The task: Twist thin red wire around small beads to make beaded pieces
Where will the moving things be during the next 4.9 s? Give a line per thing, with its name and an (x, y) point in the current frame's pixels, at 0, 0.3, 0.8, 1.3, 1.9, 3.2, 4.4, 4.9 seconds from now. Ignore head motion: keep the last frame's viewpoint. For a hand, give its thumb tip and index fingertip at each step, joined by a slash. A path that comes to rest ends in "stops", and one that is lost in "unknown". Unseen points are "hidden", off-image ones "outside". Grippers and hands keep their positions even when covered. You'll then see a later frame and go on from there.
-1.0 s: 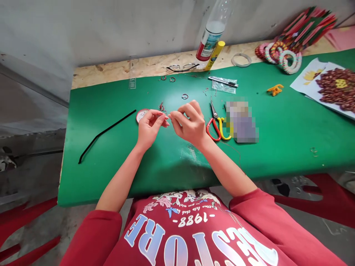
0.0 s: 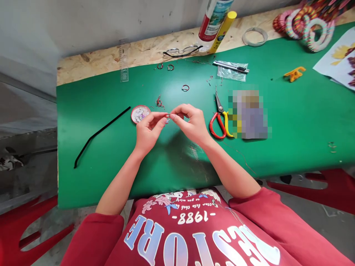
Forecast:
small red wire ring: (168, 117) (167, 118) (166, 121) (164, 119) (165, 119) (159, 116) (71, 104) (101, 97)
long thin red wire: (170, 116) (169, 117) (168, 119) (166, 118) (169, 118) (168, 122) (166, 122) (177, 118)
left hand: (168, 118)/(167, 115) (167, 118)/(165, 120) (165, 118)/(165, 122) (162, 116)/(162, 119) (161, 113)/(166, 120) (155, 109)/(158, 122) (67, 105)/(65, 109) (93, 96)/(105, 107)
right hand: (169, 114)/(170, 119) (168, 117)/(171, 121) (168, 120)/(170, 125) (167, 119)/(168, 124) (171, 116)/(170, 121) (171, 115)/(175, 127) (259, 144)/(259, 155) (320, 98)/(303, 119)

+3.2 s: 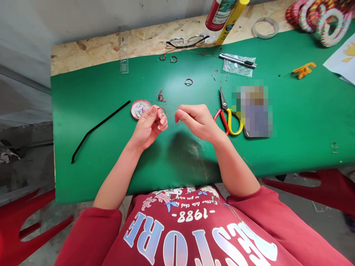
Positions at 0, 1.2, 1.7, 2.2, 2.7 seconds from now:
small red wire ring: (161, 112) (65, 96) (99, 89) (155, 109) (138, 107)
long thin red wire: (171, 118) (169, 118) (180, 113) (191, 109) (178, 121)
left hand: (157, 103)/(160, 117) (62, 97)/(60, 101) (90, 88)/(103, 100) (151, 106)/(156, 115) (137, 104)/(137, 111)
right hand: (175, 110)/(177, 123) (266, 143)/(264, 154) (345, 93)/(318, 117) (303, 46)/(256, 78) (242, 74)/(244, 75)

